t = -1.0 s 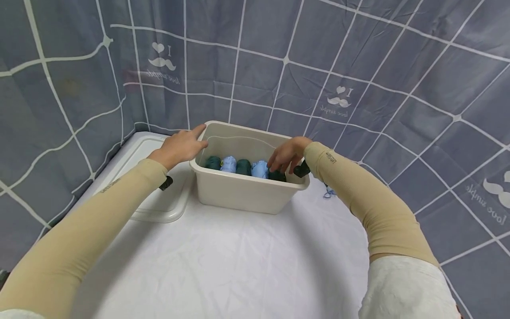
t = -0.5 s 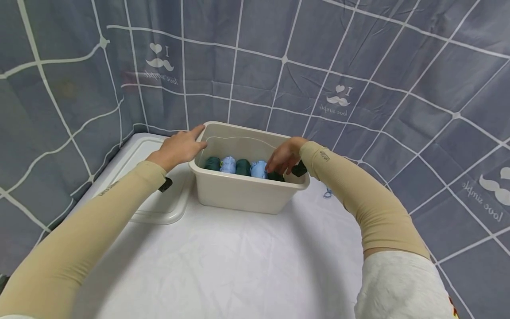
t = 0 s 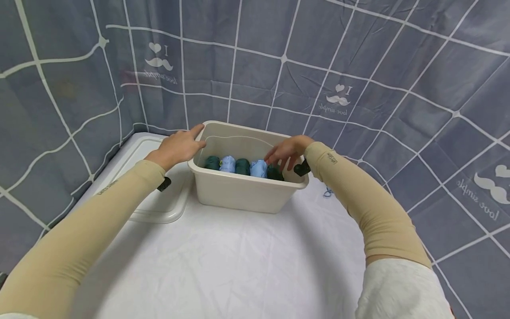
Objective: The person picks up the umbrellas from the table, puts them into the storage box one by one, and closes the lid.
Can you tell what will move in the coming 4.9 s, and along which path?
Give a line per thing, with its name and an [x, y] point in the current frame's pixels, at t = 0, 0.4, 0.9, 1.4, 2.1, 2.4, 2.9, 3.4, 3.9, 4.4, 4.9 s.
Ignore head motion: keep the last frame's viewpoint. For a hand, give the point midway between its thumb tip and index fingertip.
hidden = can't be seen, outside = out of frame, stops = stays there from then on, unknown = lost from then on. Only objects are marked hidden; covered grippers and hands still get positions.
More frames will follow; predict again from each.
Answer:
light blue folded umbrella with black patches: [328, 188] [328, 188] [328, 188] [328, 188] [328, 188] [328, 188] [328, 188] [342, 175] [343, 177] [340, 176] [344, 172]
right hand: [263, 161] [270, 146] [289, 134] [310, 136] [327, 149] [334, 154] [339, 160] [334, 170] stops

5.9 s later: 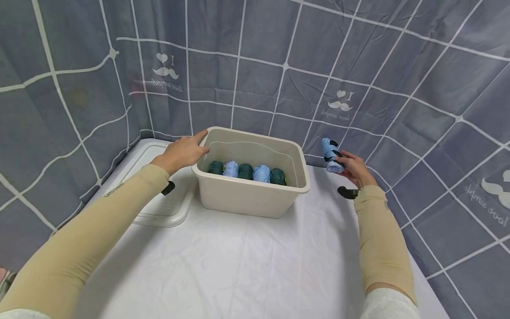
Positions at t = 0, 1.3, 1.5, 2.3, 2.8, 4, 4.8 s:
light blue folded umbrella with black patches: [332, 155] [298, 131] [285, 133] [245, 151] [231, 157] [223, 165] [222, 164]
right hand: [335, 154] [300, 126] [287, 129] [243, 144] [227, 151] [219, 158] [258, 147]

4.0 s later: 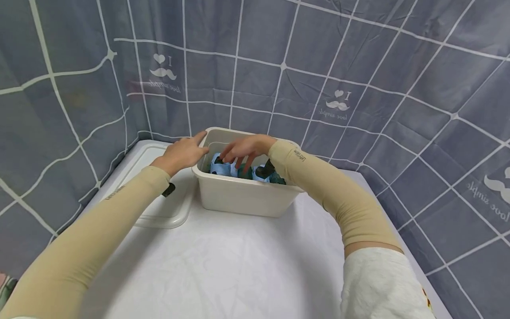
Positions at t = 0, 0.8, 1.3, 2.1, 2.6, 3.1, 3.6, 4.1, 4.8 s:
right hand: [218, 159] [258, 147] [286, 146] [295, 156] stops

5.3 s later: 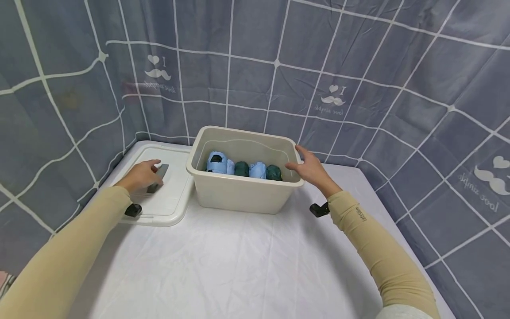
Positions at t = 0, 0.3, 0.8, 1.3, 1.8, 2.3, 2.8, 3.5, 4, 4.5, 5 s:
white box lid with gray handle: [155, 180] [155, 179] [155, 179] [154, 179] [150, 164] [151, 141] [155, 117] [194, 121] [222, 129] [240, 142] [252, 151]
left hand: [157, 171] [157, 174] [157, 174] [156, 173] [152, 155] [151, 132] [154, 108] [193, 109] [220, 118] [236, 127] [248, 139]

